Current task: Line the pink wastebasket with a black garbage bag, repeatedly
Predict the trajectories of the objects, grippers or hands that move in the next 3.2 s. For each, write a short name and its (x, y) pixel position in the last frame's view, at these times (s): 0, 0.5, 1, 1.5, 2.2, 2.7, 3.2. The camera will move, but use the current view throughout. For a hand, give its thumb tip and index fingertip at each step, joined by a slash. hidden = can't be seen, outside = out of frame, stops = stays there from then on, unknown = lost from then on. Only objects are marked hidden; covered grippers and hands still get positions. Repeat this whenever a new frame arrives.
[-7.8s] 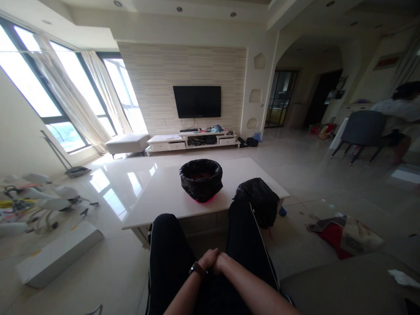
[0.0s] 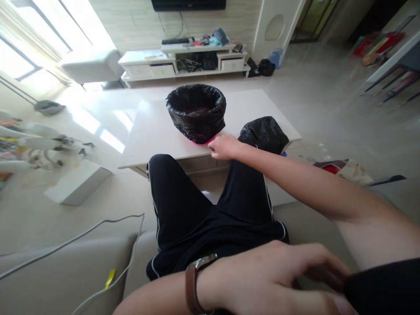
loose black garbage bag with red drawstring: (265, 134) (265, 134) (265, 129) (261, 124) (263, 118) (268, 111) (261, 115)
left hand: outside/(371, 293) (184, 174)/(177, 169) (184, 179)/(179, 172) (184, 180)/(179, 173) (178, 184)/(176, 175) stops
right hand: (214, 154)/(213, 152) (275, 158)/(272, 161) (254, 162)/(253, 160) (267, 118)/(265, 114) (278, 148)/(279, 146) (284, 130)/(295, 121) (269, 126)/(275, 112)

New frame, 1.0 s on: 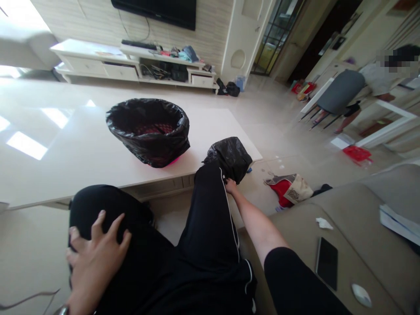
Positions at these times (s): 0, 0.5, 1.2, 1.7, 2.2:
loose black garbage bag with red drawstring: (231, 157) (226, 155) (228, 151) (231, 148) (223, 161)
left hand: (127, 228)/(121, 215) (126, 229)/(121, 216) (114, 238)/(113, 222) (109, 241)/(112, 224) (110, 239)/(114, 224)
right hand: (222, 184)/(222, 181) (233, 143)/(231, 139) (244, 173)/(245, 171) (248, 158)/(258, 150) (234, 157)/(238, 143)

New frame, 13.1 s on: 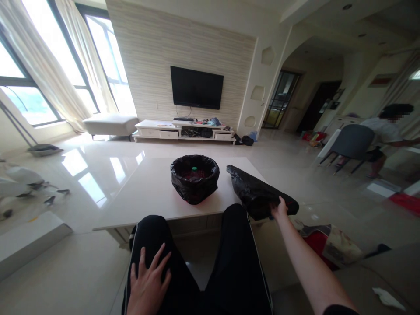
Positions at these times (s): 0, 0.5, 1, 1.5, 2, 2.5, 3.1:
loose black garbage bag with red drawstring: (259, 193) (254, 193) (251, 188) (253, 190) (255, 192) (256, 193) (258, 194)
right hand: (279, 197)/(280, 198) (253, 203)/(259, 204) (253, 177)/(249, 172) (242, 197)/(241, 192) (243, 201)/(244, 201) unknown

